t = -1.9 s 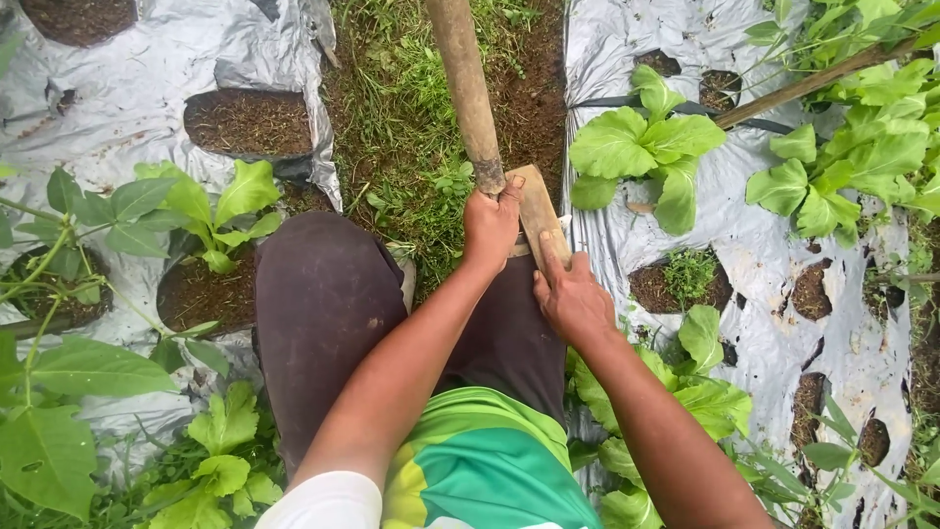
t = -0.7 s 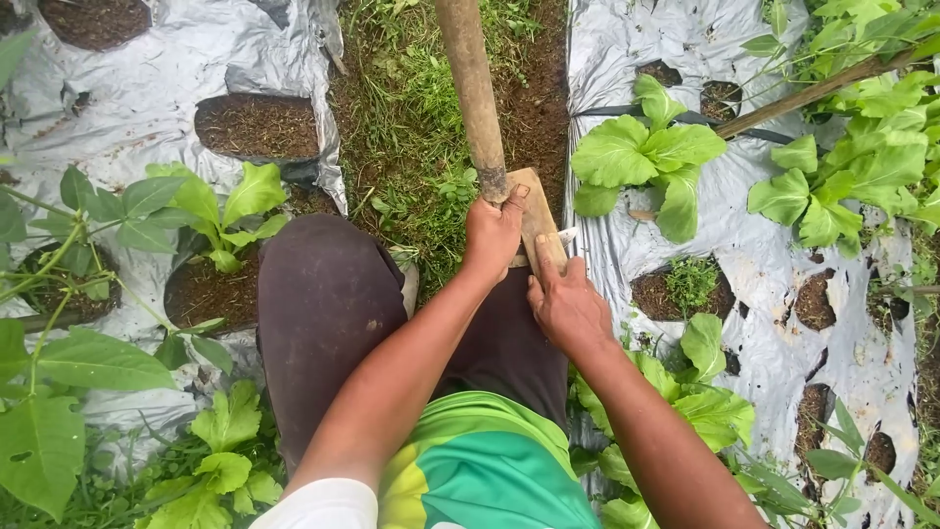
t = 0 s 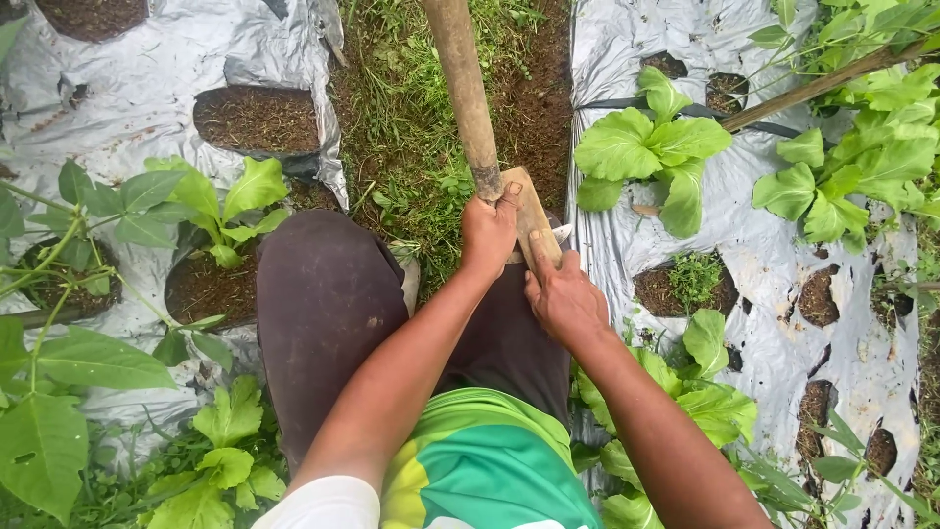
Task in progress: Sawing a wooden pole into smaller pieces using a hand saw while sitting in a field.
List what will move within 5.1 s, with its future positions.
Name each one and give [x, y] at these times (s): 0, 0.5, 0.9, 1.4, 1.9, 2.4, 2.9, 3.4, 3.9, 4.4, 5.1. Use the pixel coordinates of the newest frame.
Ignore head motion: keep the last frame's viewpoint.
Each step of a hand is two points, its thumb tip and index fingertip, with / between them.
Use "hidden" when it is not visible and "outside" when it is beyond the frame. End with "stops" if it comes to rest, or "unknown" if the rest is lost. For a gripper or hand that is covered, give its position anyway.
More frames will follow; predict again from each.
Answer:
rectangular tan whetstone: [533, 220] [535, 252] [533, 250] [536, 243] [531, 224] [534, 249] [538, 256] [533, 218] [532, 218] [534, 258] [531, 226]
right hand: [531, 281]/[533, 249] [533, 304]/[536, 268] [530, 303]/[533, 270] [532, 298]/[537, 265] [527, 282]/[532, 248] [531, 306]/[537, 270] [536, 314]/[540, 276] [532, 284]/[536, 251] [528, 280]/[533, 246] [532, 310]/[537, 274] [531, 285]/[535, 252]

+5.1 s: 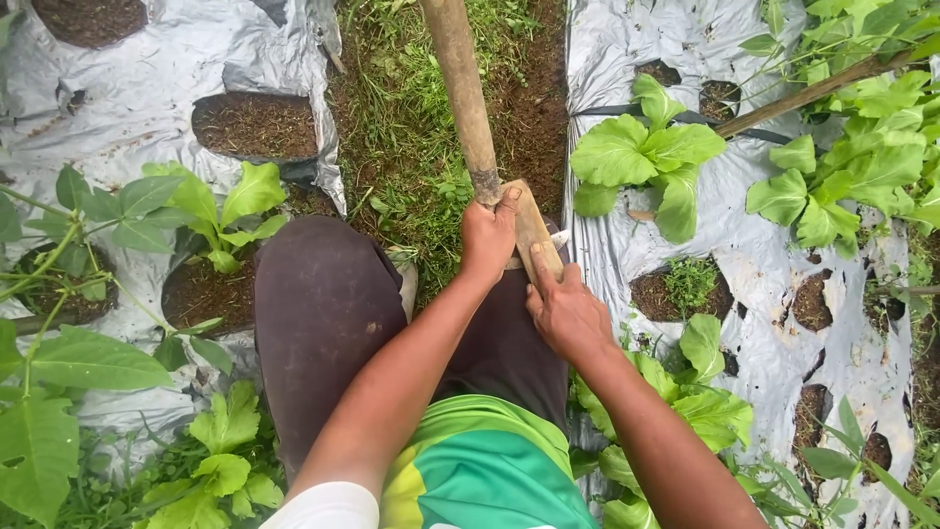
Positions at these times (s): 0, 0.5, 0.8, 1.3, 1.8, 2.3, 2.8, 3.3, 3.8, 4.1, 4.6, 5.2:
wooden-handled sickle: [472, 125] [479, 127] [480, 128] [481, 135] [479, 127] [481, 130] [479, 136] [482, 134] stops
rectangular tan whetstone: [533, 231] [545, 260] [538, 226] [540, 238] [537, 225] [546, 253] [547, 269] [539, 229] [543, 243] [539, 230] [540, 243] [545, 251]
right hand: [534, 290]/[538, 257] [542, 315]/[547, 280] [536, 282]/[540, 249] [535, 302]/[541, 266] [535, 288]/[540, 254] [541, 314]/[546, 276] [541, 323]/[547, 287] [539, 296]/[545, 262] [540, 305]/[546, 269] [537, 293]/[543, 258] [536, 306]/[543, 269] [537, 310]/[543, 276]

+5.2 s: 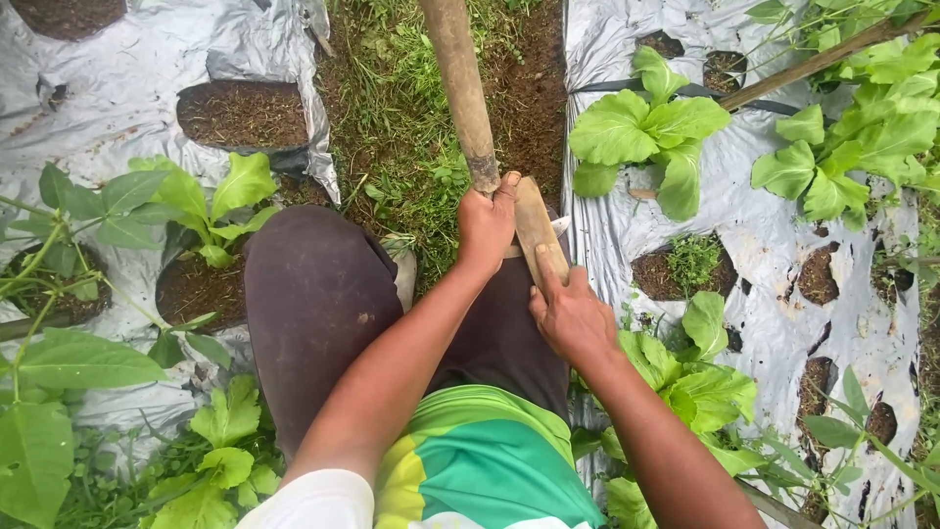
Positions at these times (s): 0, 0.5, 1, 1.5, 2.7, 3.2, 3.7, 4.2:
wooden-handled sickle: [472, 115] [453, 114] [453, 108] [450, 105] [469, 105] [467, 109] [462, 105] [459, 103]
rectangular tan whetstone: [536, 231] [528, 206] [533, 234] [534, 245] [536, 246] [526, 208] [526, 217] [529, 247]
right hand: [529, 293]/[534, 257] [529, 274]/[534, 238] [531, 292]/[536, 254] [532, 303]/[537, 267] [529, 305]/[535, 265] [525, 278]/[531, 241] [521, 282]/[526, 244] [525, 307]/[529, 269]

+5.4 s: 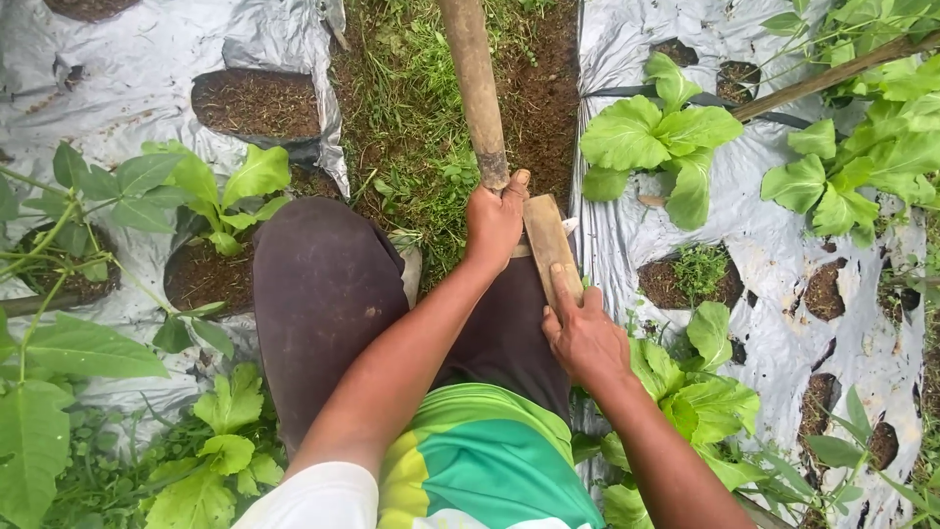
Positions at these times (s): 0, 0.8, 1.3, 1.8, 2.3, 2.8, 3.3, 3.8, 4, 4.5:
rectangular tan whetstone: [551, 247] [555, 258] [541, 217] [540, 234] [541, 247] [533, 214] [535, 229] [543, 258] [535, 217] [549, 242]
right hand: [546, 309]/[551, 270] [548, 318]/[553, 278] [540, 283]/[546, 246] [537, 299]/[541, 260] [535, 311]/[541, 273] [532, 282]/[537, 245] [531, 296]/[536, 257] [538, 320]/[543, 280] [534, 282]/[539, 243] [543, 302]/[549, 263]

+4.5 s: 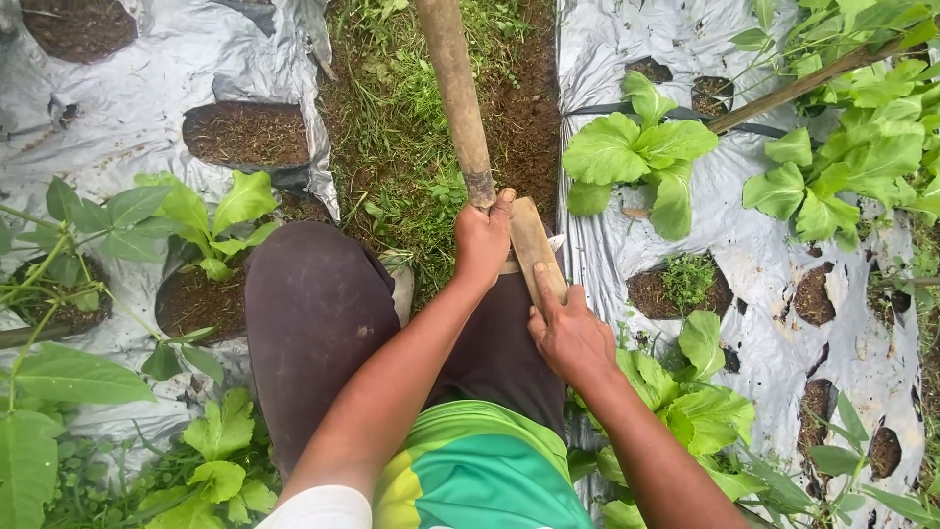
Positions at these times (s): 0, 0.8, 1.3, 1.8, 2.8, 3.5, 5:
wooden-handled sickle: [467, 129] [460, 128] [462, 126] [460, 121] [462, 127] [458, 114] [452, 116]
rectangular tan whetstone: [535, 248] [537, 256] [534, 239] [520, 216] [528, 262] [531, 250] [529, 247]
right hand: [532, 306]/[536, 269] [534, 313]/[540, 273] [529, 300]/[534, 261] [522, 280]/[527, 242] [525, 322]/[529, 281] [526, 307]/[531, 267] [530, 303]/[534, 258]

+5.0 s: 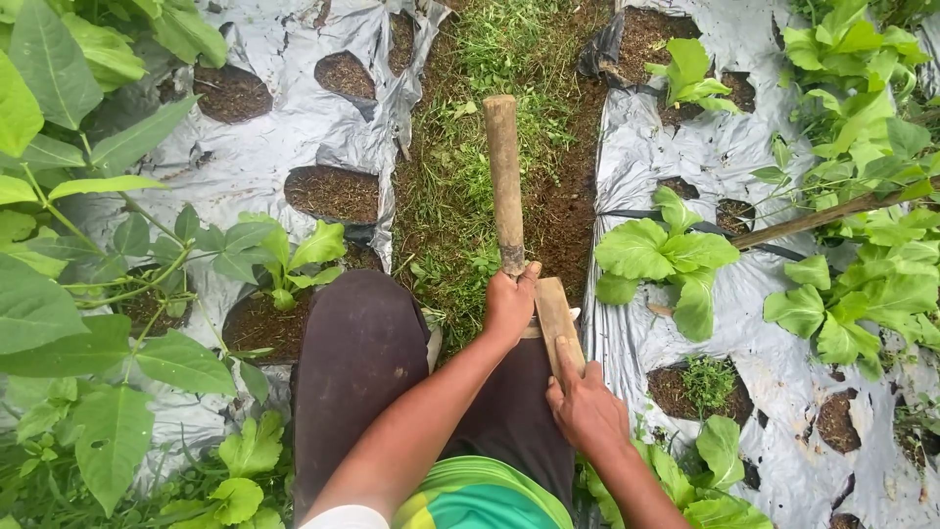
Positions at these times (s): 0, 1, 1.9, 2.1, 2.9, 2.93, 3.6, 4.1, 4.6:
rectangular tan whetstone: [557, 323] [553, 301] [552, 338] [549, 306] [552, 301] [555, 308] [554, 294] [563, 316] [563, 329]
right hand: [552, 374]/[560, 334] [545, 357]/[554, 317] [546, 390]/[552, 352] [544, 362]/[551, 326] [549, 360]/[555, 323] [550, 366]/[556, 329] [550, 356]/[559, 322] [555, 370]/[563, 333] [552, 384]/[563, 344]

